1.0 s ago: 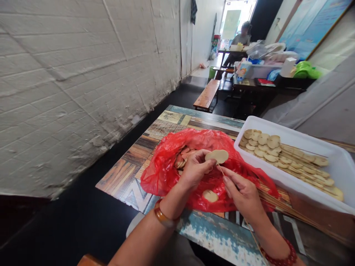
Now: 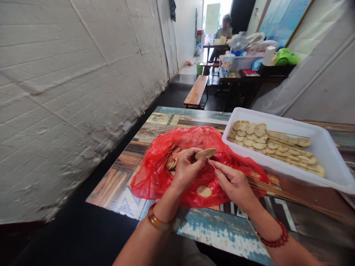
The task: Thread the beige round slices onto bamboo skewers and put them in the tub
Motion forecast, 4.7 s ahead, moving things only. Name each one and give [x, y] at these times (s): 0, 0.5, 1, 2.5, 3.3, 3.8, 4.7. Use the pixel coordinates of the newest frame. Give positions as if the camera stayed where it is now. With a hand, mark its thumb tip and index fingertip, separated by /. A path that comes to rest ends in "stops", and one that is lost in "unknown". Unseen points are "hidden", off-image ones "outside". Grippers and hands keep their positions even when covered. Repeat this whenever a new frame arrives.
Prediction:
beige round slice: [206, 154] [208, 153] [211, 156] [205, 158] [207, 161] stops
left hand: [208, 158]/[205, 157] [210, 158]/[206, 155] [212, 161]/[208, 156] [203, 158]/[203, 162] stops
right hand: [216, 171]/[207, 161] [217, 170]/[208, 165] [217, 169]/[210, 168] [214, 174]/[208, 167] [213, 173]/[210, 172] stops

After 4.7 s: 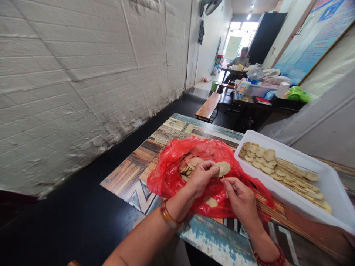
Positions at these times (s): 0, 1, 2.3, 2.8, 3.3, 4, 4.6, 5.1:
beige round slice: [222, 169] [225, 170] [228, 172] [219, 162] [215, 165] [216, 167] [220, 168] [219, 165]
left hand: [222, 168]/[219, 172] [224, 169]/[222, 173] [225, 169]/[228, 172] [216, 159]/[219, 159] [218, 163]/[218, 161] [217, 164]/[220, 167] [220, 163]/[221, 167] [221, 163]/[221, 165]

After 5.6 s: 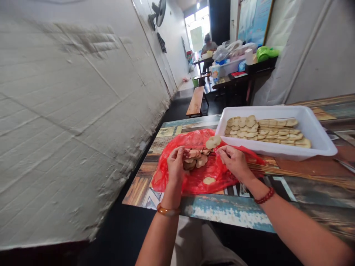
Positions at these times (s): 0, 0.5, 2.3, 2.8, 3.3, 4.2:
bamboo skewer: [220, 154] [218, 155] [209, 163] stops
beige round slice: [213, 143] [210, 146] [205, 158] stops
beige round slice: hidden [192, 154] [188, 143] [188, 144] [189, 143] [192, 145]
left hand: [182, 149]/[184, 148] [190, 155]/[190, 154] [187, 143]/[188, 143] [188, 144]/[188, 143] [190, 144]/[189, 143] [194, 146]/[193, 146]
right hand: [219, 151]/[218, 156] [218, 154]/[216, 160] [209, 168]/[207, 168] [209, 167]/[208, 167] [208, 165]/[207, 165] [209, 163]/[207, 163]

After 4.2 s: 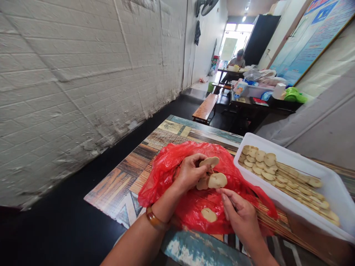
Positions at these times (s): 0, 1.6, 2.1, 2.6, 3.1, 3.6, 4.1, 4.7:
left hand: [213, 166]/[210, 164] [209, 162]/[207, 162] [208, 161]/[207, 161] [207, 161]/[206, 161] [208, 162]/[207, 163] [206, 161]/[206, 164] [209, 162]/[207, 163] [211, 163]/[209, 164]

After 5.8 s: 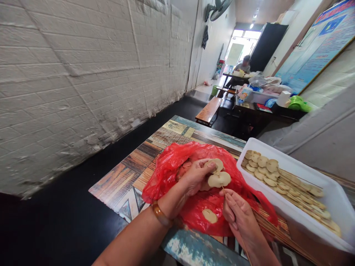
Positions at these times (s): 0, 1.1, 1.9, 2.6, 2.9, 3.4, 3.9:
beige round slice: [220, 180] [215, 177] [219, 180] [217, 172] [215, 173] [218, 175] [214, 176]
right hand: [225, 195]/[220, 196] [221, 197]/[216, 196] [222, 194]/[218, 197] [222, 194]/[216, 196] [221, 194]/[215, 199] stops

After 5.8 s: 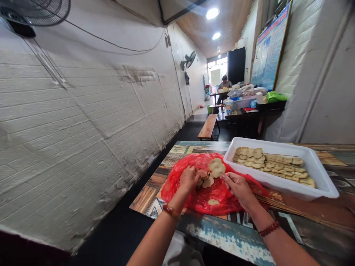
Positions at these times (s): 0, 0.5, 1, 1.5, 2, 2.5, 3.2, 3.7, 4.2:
bamboo skewer: [223, 178] [220, 179] [222, 178] [222, 178] [220, 182] [219, 189] [219, 190] [219, 189] hidden
beige round slice: [219, 171] [215, 172] [219, 171] [219, 171] [218, 176] [216, 186] [216, 185] [216, 185] hidden
beige round slice: [216, 164] [212, 165] [216, 164] [215, 164] [214, 169] [212, 180] [211, 180] [212, 179] hidden
beige round slice: hidden hidden [202, 173] [201, 161] [197, 161] [194, 159] [197, 160] stops
left hand: [199, 177]/[197, 174] [203, 177]/[202, 175] [200, 165]/[199, 164] [201, 163]/[199, 164] [197, 160]/[197, 162] [193, 159]/[195, 160] [196, 159]/[199, 160] stops
right hand: [222, 176]/[220, 182] [220, 176]/[219, 181] [222, 175]/[221, 180] [222, 176]/[222, 182] [218, 182]/[220, 187] [217, 192]/[220, 197] stops

